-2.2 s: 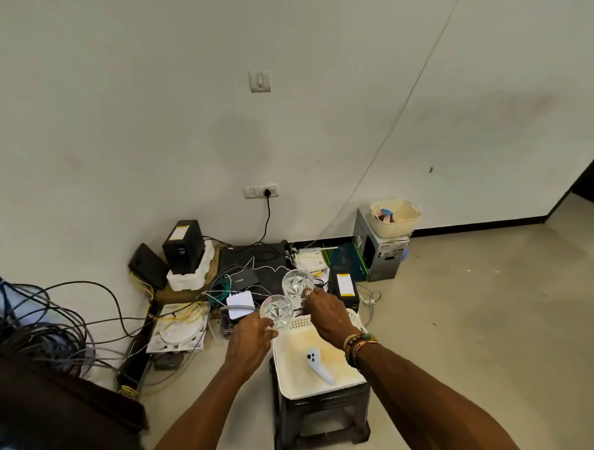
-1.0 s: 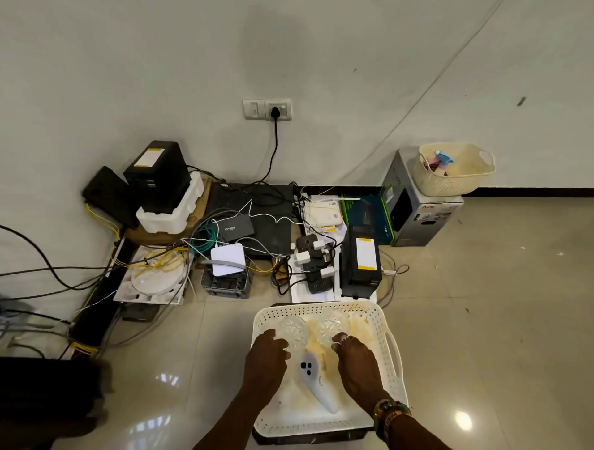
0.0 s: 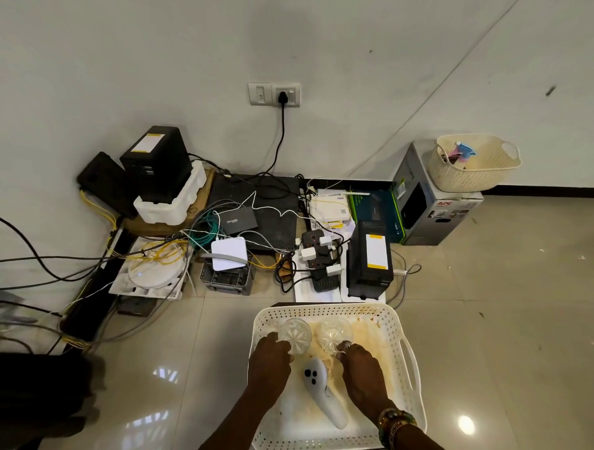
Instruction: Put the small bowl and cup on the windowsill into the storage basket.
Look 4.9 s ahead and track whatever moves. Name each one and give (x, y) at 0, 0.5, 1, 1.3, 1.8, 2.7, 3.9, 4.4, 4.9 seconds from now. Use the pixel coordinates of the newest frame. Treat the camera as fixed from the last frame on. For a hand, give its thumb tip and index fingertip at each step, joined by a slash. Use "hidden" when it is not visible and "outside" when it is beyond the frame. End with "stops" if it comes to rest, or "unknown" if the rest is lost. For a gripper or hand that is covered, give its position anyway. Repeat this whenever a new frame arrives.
left hand: (288, 354)/(290, 346) (278, 365)/(283, 339) outside outside unknown
right hand: (342, 356)/(338, 347) (349, 368)/(352, 333) outside outside unknown

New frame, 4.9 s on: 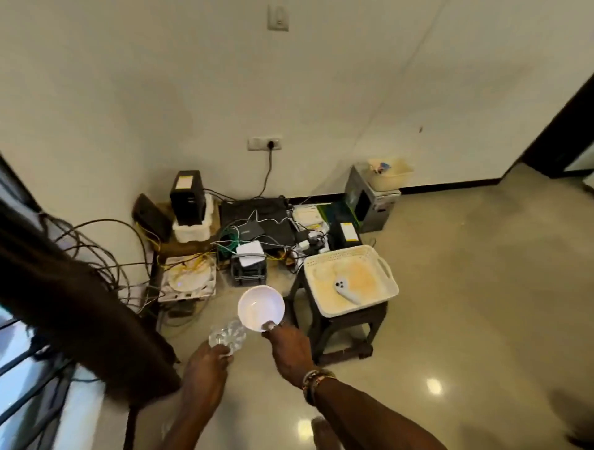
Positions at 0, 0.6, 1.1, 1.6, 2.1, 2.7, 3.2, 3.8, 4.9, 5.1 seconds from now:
clear glass cup: (227, 337) (335, 283) (332, 282) stops
small white bowl: (261, 308) (362, 272) (371, 269) (368, 273) stops
white handheld controller: (345, 290) (345, 290) (345, 290) (345, 290) (345, 290) (344, 290) (347, 289) (357, 282) (364, 285) (365, 286)
left hand: (232, 368)/(233, 359) (334, 295)/(335, 296) (332, 305)/(333, 293) (325, 311)/(328, 304) (327, 305)/(327, 302) (325, 304)/(327, 290) (323, 302)/(322, 284) (329, 293)/(323, 274) (331, 287)/(324, 268) (331, 286)/(324, 266)
right hand: (263, 346)/(260, 339) (373, 292)/(365, 287) (374, 285)/(371, 283) (368, 281)/(365, 279) (366, 286)/(363, 280) (346, 295)/(345, 289) (352, 292)/(350, 287) (365, 286)/(360, 282) (371, 291)/(368, 286) (372, 294)/(369, 289)

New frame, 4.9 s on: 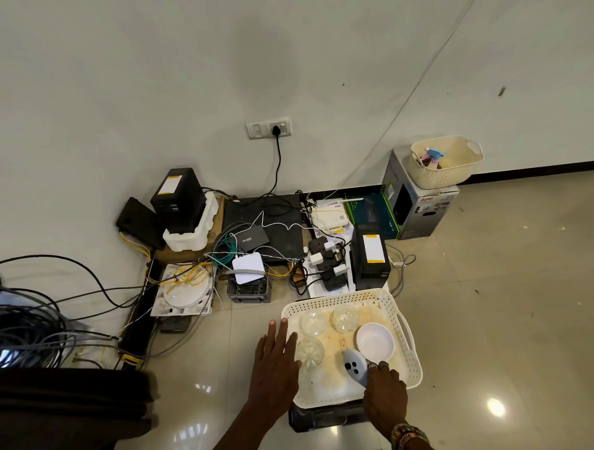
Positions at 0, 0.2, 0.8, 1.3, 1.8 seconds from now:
white handheld controller: (360, 371) (361, 373) (370, 381) (366, 376) (358, 376)
left hand: (298, 379)/(292, 344) (297, 379)/(291, 342) (298, 393)/(290, 354) (294, 402)/(287, 362) (295, 398)/(289, 363)
right hand: (368, 387)/(366, 372) (370, 391)/(369, 377) (377, 410)/(381, 395) (388, 420)/(382, 392) (391, 422)/(381, 392)

